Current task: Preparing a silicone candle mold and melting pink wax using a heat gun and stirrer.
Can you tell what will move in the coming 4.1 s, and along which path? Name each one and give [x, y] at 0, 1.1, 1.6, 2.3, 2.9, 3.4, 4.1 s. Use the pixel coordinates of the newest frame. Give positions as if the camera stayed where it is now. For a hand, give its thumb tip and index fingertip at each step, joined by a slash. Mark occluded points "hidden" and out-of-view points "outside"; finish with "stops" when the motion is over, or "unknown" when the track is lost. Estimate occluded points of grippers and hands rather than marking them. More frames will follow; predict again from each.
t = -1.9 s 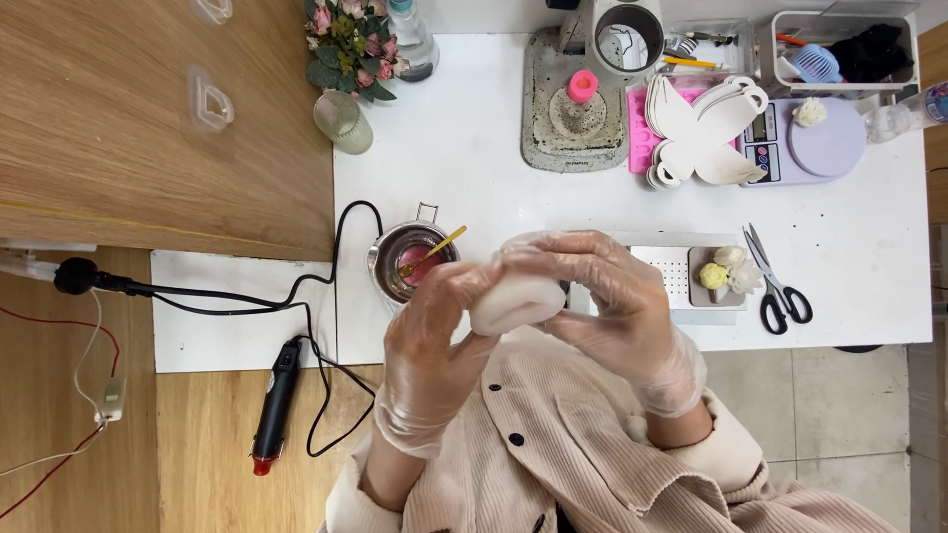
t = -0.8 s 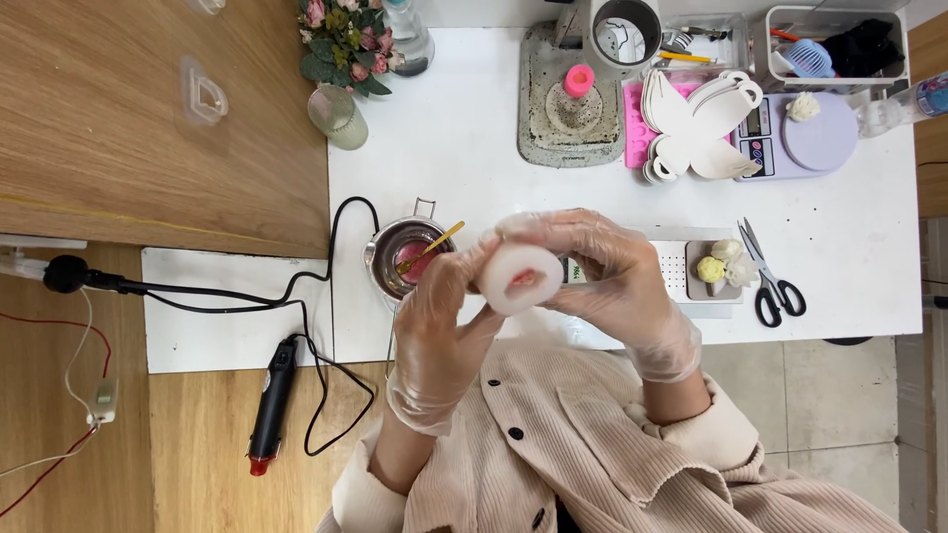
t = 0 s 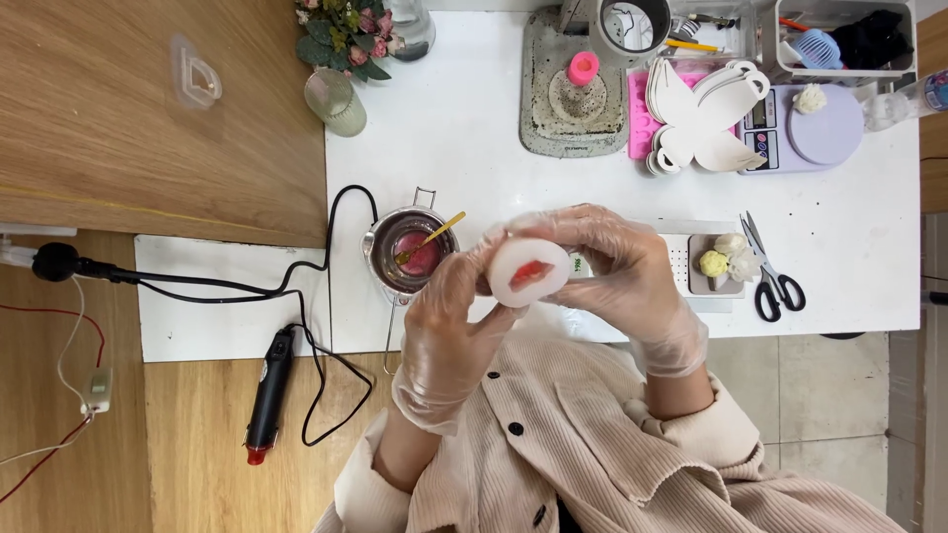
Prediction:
left hand: [527, 303]/[496, 238] [524, 293]/[506, 244] [523, 300]/[505, 250] [531, 308]/[509, 246] [533, 305]/[519, 259] [536, 316]/[507, 229] [531, 310]/[507, 251]
right hand: [533, 294]/[534, 230] [546, 302]/[545, 246] [551, 290]/[554, 237] [546, 300]/[549, 231] [553, 297]/[550, 247] [561, 321]/[561, 236] [553, 304]/[549, 240]

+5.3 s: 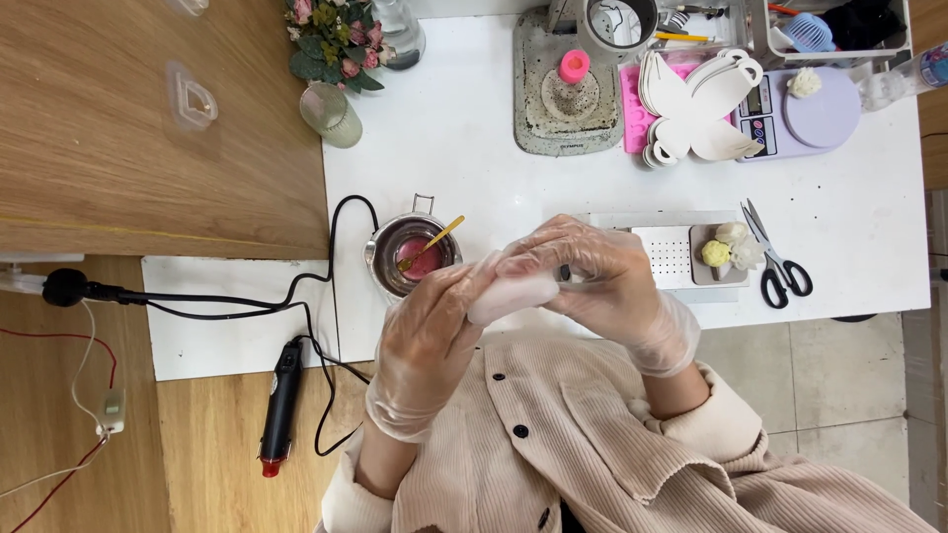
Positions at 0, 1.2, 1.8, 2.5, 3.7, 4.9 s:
translucent silicone candle mold: [512, 293] [507, 263] [501, 268] [499, 262] [508, 267] [498, 251]
left hand: [485, 314]/[485, 255] [498, 284]/[486, 230] [506, 291]/[468, 237] [494, 290]/[473, 221] [500, 297]/[479, 231] [506, 282]/[479, 224]
right hand: [520, 306]/[516, 258] [517, 270]/[509, 232] [522, 297]/[512, 224] [514, 281]/[506, 226] [523, 286]/[516, 224] [509, 283]/[513, 227]

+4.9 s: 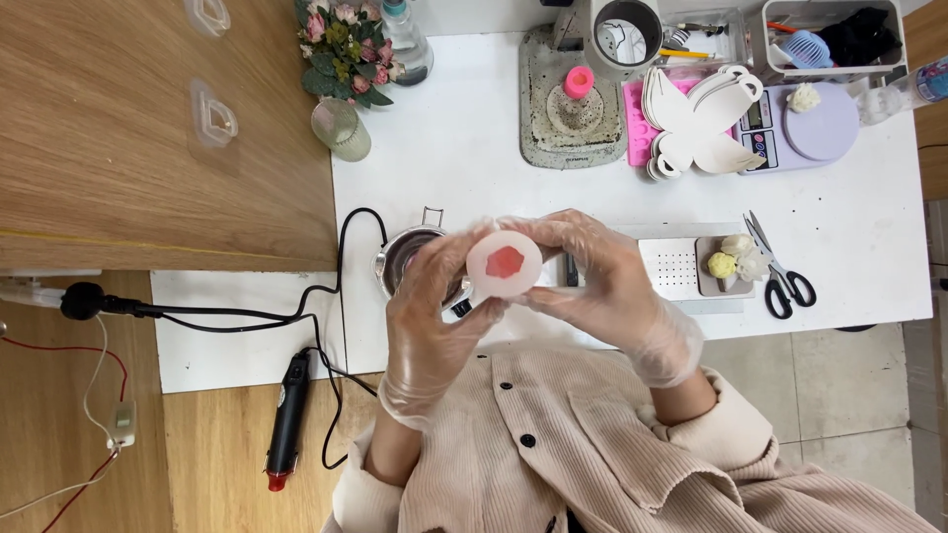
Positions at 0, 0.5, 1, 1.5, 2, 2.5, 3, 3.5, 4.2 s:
translucent silicone candle mold: [504, 264] [495, 246] [505, 240] [495, 278] [484, 283] [490, 253] [503, 292] [501, 278] [425, 335]
left hand: [512, 294]/[485, 237] [508, 287]/[465, 216] [527, 294]/[469, 202] [507, 284]/[490, 226] [517, 293]/[471, 245] [521, 296]/[447, 230] [500, 284]/[506, 288] [485, 291]/[498, 234] [458, 351]/[413, 307]
right hand: [514, 295]/[518, 239] [499, 286]/[509, 206] [506, 277]/[535, 206] [508, 304]/[510, 217] [498, 316]/[490, 224] [483, 292]/[513, 224] [509, 307]/[502, 245] [510, 280]/[509, 260] [533, 288]/[496, 292]

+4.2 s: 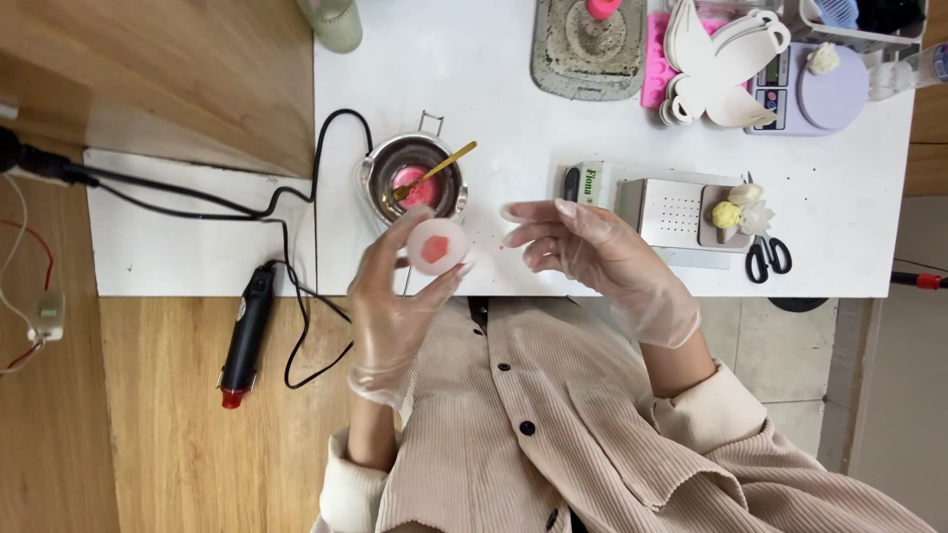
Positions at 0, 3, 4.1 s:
translucent silicone candle mold: [436, 247] [336, 246] [336, 246]
yellow craft knife: outside outside [588, 302]
left hand: [468, 271]/[425, 215] [459, 421]/[414, 429] [482, 320]/[430, 301]
right hand: [564, 208]/[514, 214] outside [595, 299]/[585, 290]

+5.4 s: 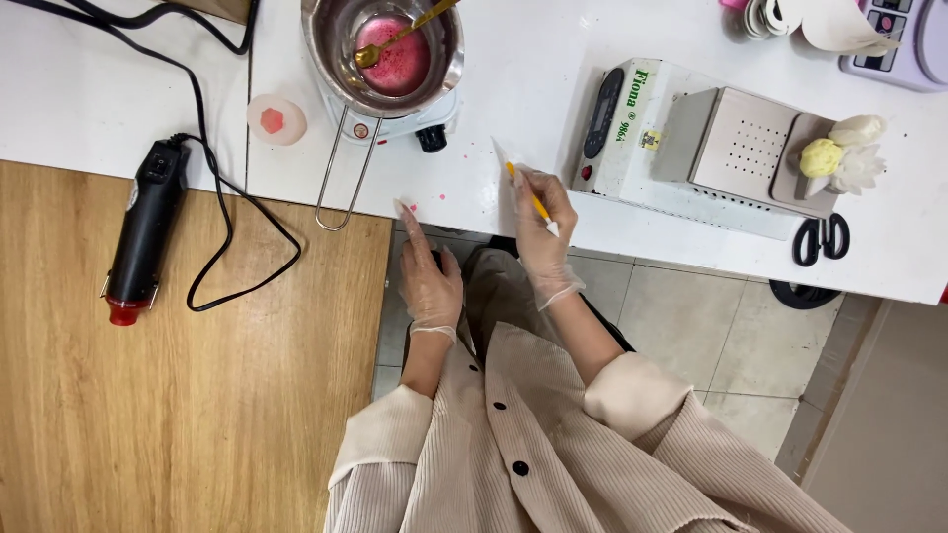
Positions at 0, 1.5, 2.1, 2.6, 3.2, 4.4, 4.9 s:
yellow craft knife: [530, 195] [494, 220] [502, 271] [535, 262] [506, 254] [504, 244] [508, 246]
left hand: [445, 255]/[397, 210] [438, 257]/[397, 204] [449, 260]/[416, 206] [416, 291]/[340, 282] [395, 268]/[353, 240] [378, 61]/[364, 46] [417, 202]/[387, 163]
right hand: [520, 180]/[518, 180] [475, 217]/[473, 213] [496, 251]/[495, 249] [529, 241]/[526, 245] [499, 238]/[500, 245] [495, 229]/[494, 232] [497, 232]/[498, 237]

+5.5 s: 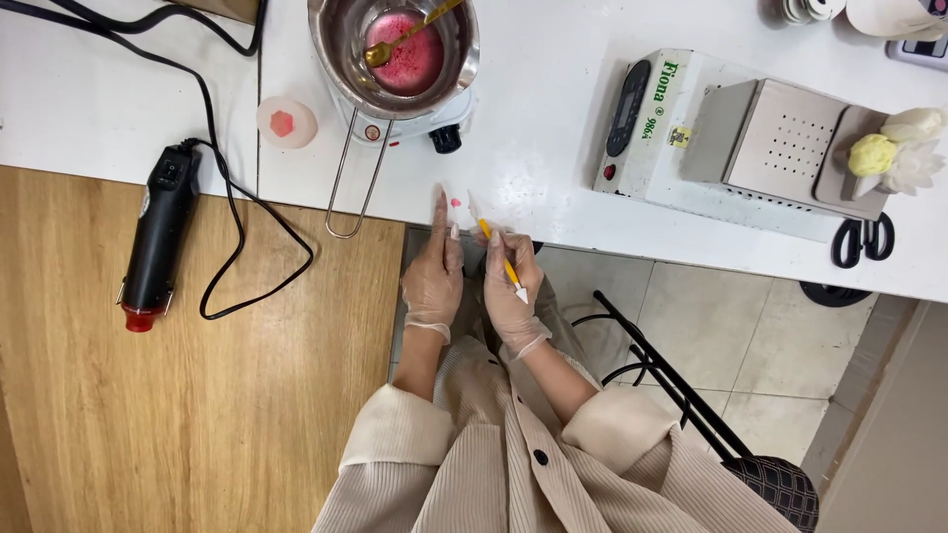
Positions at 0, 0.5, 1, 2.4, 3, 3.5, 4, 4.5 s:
yellow craft knife: [501, 255] [487, 257] [509, 201] [575, 103] [498, 255] [544, 186] [457, 187] [723, 252]
left hand: [455, 235]/[437, 195] [458, 227]/[449, 193] [447, 173]/[417, 111] [231, 49]/[361, 31] [382, 321]/[403, 294] [317, 310]/[313, 271] [367, 139]/[404, 162] [356, 145]/[394, 162]
right hand: [494, 237]/[494, 242] [477, 236]/[477, 244] [498, 173]/[494, 181] [538, 92]/[538, 100] [489, 235]/[490, 240] [535, 161]/[516, 163] [443, 180]/[447, 163] [687, 226]/[678, 202]

